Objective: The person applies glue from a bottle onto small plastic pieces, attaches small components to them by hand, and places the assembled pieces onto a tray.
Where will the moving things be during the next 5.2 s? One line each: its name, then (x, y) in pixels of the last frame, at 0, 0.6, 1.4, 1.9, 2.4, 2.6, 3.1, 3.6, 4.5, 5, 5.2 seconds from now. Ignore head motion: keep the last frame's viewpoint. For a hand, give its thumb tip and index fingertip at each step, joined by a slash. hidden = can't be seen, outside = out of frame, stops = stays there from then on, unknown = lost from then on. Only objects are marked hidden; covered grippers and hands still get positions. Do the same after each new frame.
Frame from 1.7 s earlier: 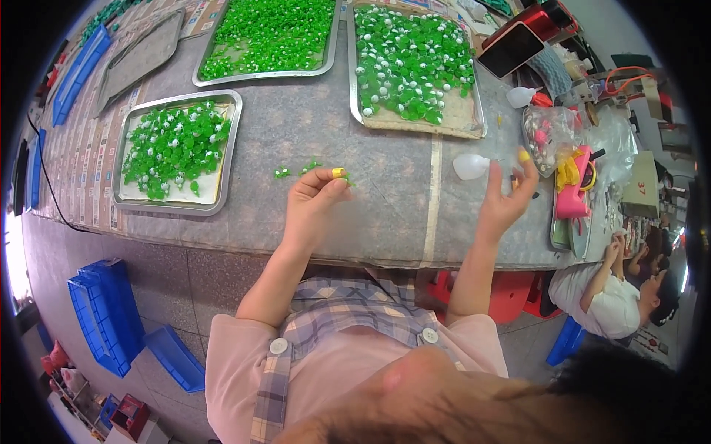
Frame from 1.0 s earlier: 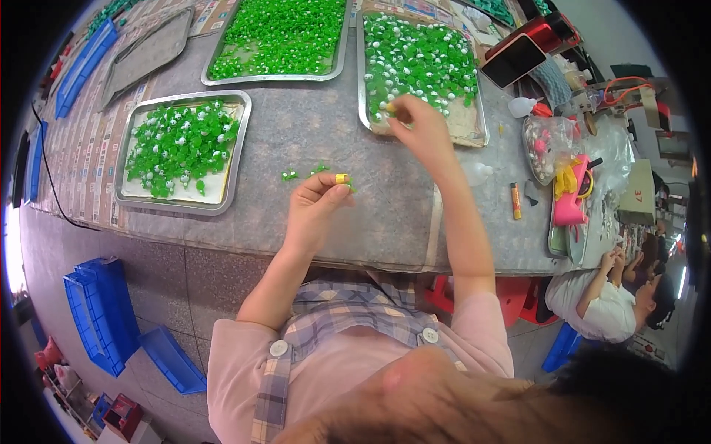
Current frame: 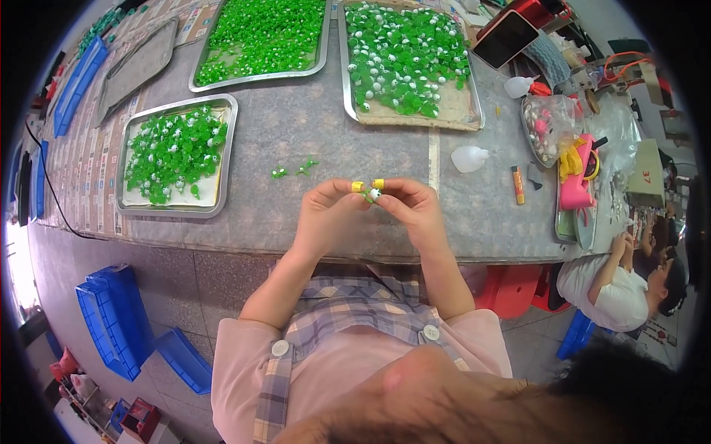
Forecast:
translucent white glue bottle: (468, 159) (468, 159) (468, 159) (468, 159) (468, 159) (468, 159) (468, 159) (468, 159) (447, 200) (441, 201) (438, 201)
small green plastic piece: (310, 163) (310, 163) (310, 163) (310, 163) (310, 163) (310, 163) (316, 161) (344, 191) (357, 188) stops
green and white plastic component: (374, 193) (382, 193) (378, 200) (377, 204) (375, 201) (359, 199) hidden hidden hidden hidden hidden
right hand: (382, 199)/(379, 183) (385, 199)/(385, 183) (384, 205)/(382, 195) (384, 206)/(379, 193) (381, 200)/(374, 191) (367, 196)/(358, 189) (325, 162)/(330, 155) (451, 178)/(459, 172) (443, 209)/(458, 188) unknown

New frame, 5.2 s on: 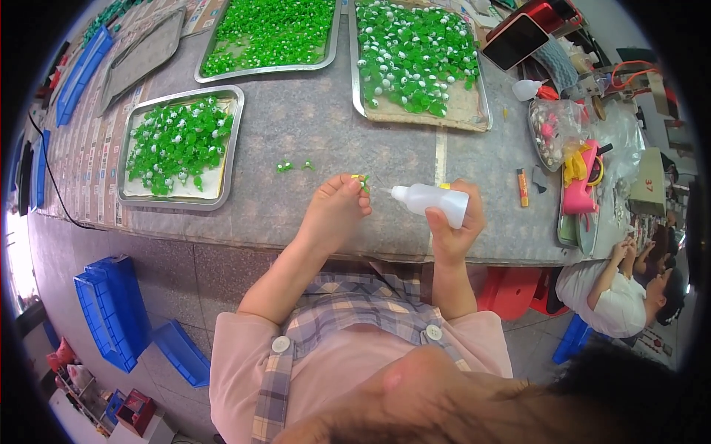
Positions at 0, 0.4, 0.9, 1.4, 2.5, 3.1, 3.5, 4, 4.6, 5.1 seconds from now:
translucent white glue bottle: (447, 201) (443, 201) (446, 204) (440, 204) (477, 161) stops
small green plastic piece: (364, 183) (364, 185) (362, 184) (362, 184) (349, 174) (339, 173) (365, 180) (370, 187) (372, 193) (376, 199)
green and white plastic component: hidden hidden hidden hidden hidden (393, 147) (377, 188) (384, 186) (379, 193) (382, 200)
left hand: (355, 177)/(360, 182) (354, 177)/(357, 189) (354, 181)/(358, 178) (354, 183)/(357, 179) (337, 169)/(344, 178) (331, 170)/(336, 175) (350, 173)/(357, 178) (359, 183)/(361, 180) (366, 197)/(363, 195) (371, 203)/(367, 200)

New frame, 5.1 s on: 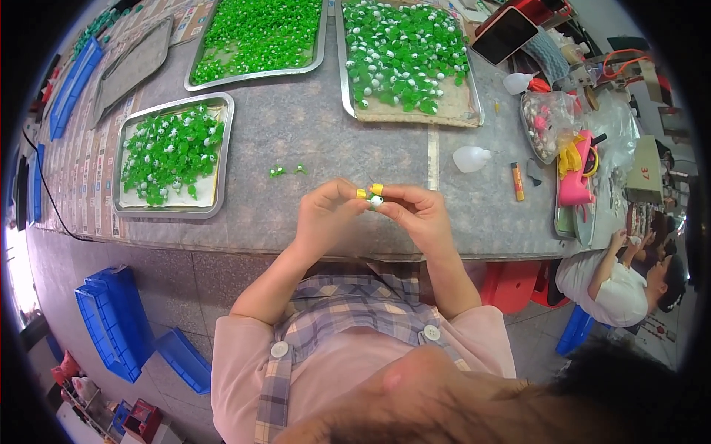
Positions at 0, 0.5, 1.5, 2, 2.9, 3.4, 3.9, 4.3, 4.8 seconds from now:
translucent white glue bottle: (470, 158) (470, 158) (470, 158) (470, 158) (452, 193) (426, 203) (430, 202) (430, 198) (443, 195)
small green plastic piece: (300, 169) (300, 169) (300, 169) (318, 175) (352, 187) stops
left hand: (364, 205)/(361, 201) (364, 207)/(359, 200) (200, 157)/(183, 154) (342, 196)/(340, 185) (345, 186)/(351, 180) (342, 184)/(345, 186) (344, 184)/(345, 188) (342, 180)/(343, 192) (344, 189)/(343, 180)
right hand: (382, 205)/(377, 186) (381, 200)/(373, 187) (314, 167)/(317, 156) (355, 194)/(361, 187) (441, 202)/(457, 178) (414, 211)/(440, 190) (418, 209)/(441, 189) (424, 204)/(445, 185) unknown

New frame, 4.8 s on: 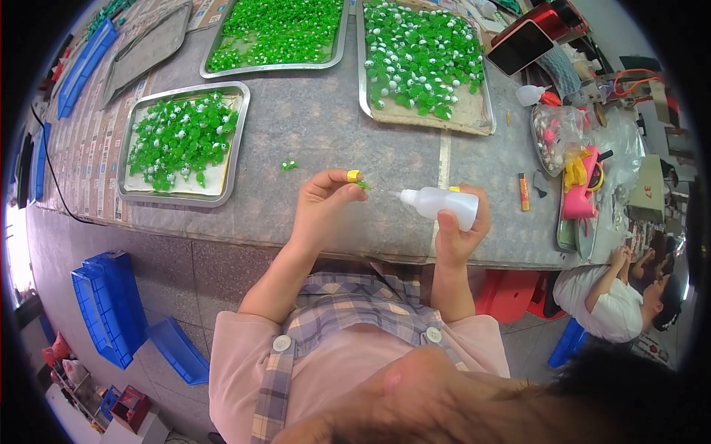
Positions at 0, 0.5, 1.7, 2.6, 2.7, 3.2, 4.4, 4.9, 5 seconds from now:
translucent white glue bottle: (454, 199) (465, 197) (485, 163) stops
small green plastic piece: (363, 185) (361, 183) (345, 175) (373, 189) (373, 191) (372, 187) (379, 196) (347, 181) (269, 145)
green and white plastic component: hidden hidden (388, 117) (381, 192) (380, 193) (380, 188) (386, 195) (354, 182) (277, 144)
left hand: (356, 187)/(356, 178) (354, 185)/(355, 175) (337, 175)/(340, 169) (366, 188)/(369, 181) (367, 188)/(369, 182) (365, 187)/(367, 183) (375, 199)/(371, 192) (332, 185)/(325, 179) (271, 157)/(261, 151)

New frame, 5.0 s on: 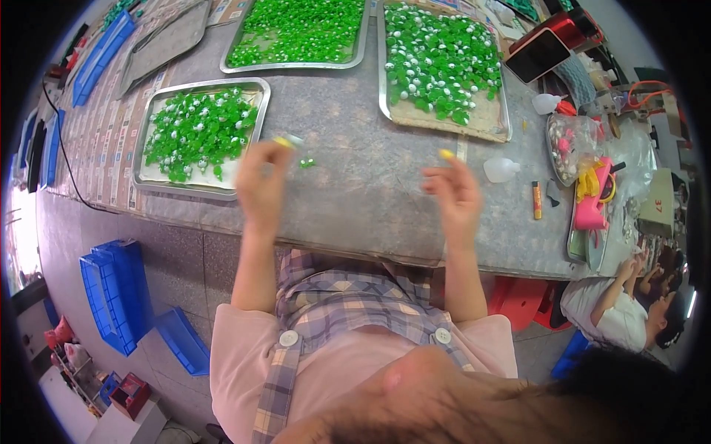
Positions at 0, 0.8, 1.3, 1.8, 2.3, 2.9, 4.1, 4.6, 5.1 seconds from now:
translucent white glue bottle: (500, 170) (499, 168) (499, 169) (414, 201) (416, 198) (475, 208) (464, 208) (465, 210) (456, 206)
small green plastic piece: (304, 164) (330, 163) (331, 161) (368, 162) (387, 189) (381, 189) stops
left hand: (289, 154)/(279, 148) (336, 168)/(330, 161) (328, 168)/(325, 158) (364, 168)/(366, 162) (381, 188)/(383, 183) (376, 185)/(379, 183) (375, 182)/(376, 191) (374, 185)/(374, 178) (374, 187)/(374, 177)
right hand: (441, 178)/(444, 159) (491, 170)/(505, 160) (492, 168)/(501, 165) (414, 206)/(414, 185) (417, 206)/(408, 182) (471, 216)/(486, 198) (462, 212)/(477, 198) (464, 215)/(476, 200) (456, 211)/(470, 198)

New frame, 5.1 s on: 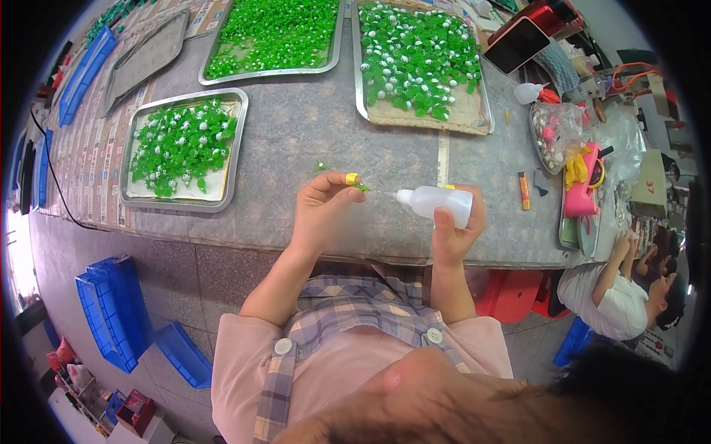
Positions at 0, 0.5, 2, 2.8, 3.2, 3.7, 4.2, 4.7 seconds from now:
translucent white glue bottle: (439, 204) (493, 162) (489, 167) stops
small green plastic piece: (362, 188) (344, 176) (370, 191) (378, 204) (381, 207) (373, 205) hidden hidden
green and white plastic component: hidden hidden (383, 191) (386, 205) (387, 206) (380, 205) hidden hidden
left hand: (356, 190)/(355, 180) (337, 177)/(337, 170) (361, 191)/(361, 189) (370, 206)/(369, 203) (375, 208)/(370, 204) (368, 211)/(364, 205) (218, 145)/(210, 139) (319, 169)/(322, 161)
right hand: (440, 209)/(454, 195) (486, 165)/(497, 152) (390, 197)/(388, 181) (393, 207)/(388, 192) (393, 206)/(385, 194) (386, 206)/(379, 195) (494, 180)/(504, 171) (479, 165)/(490, 156)

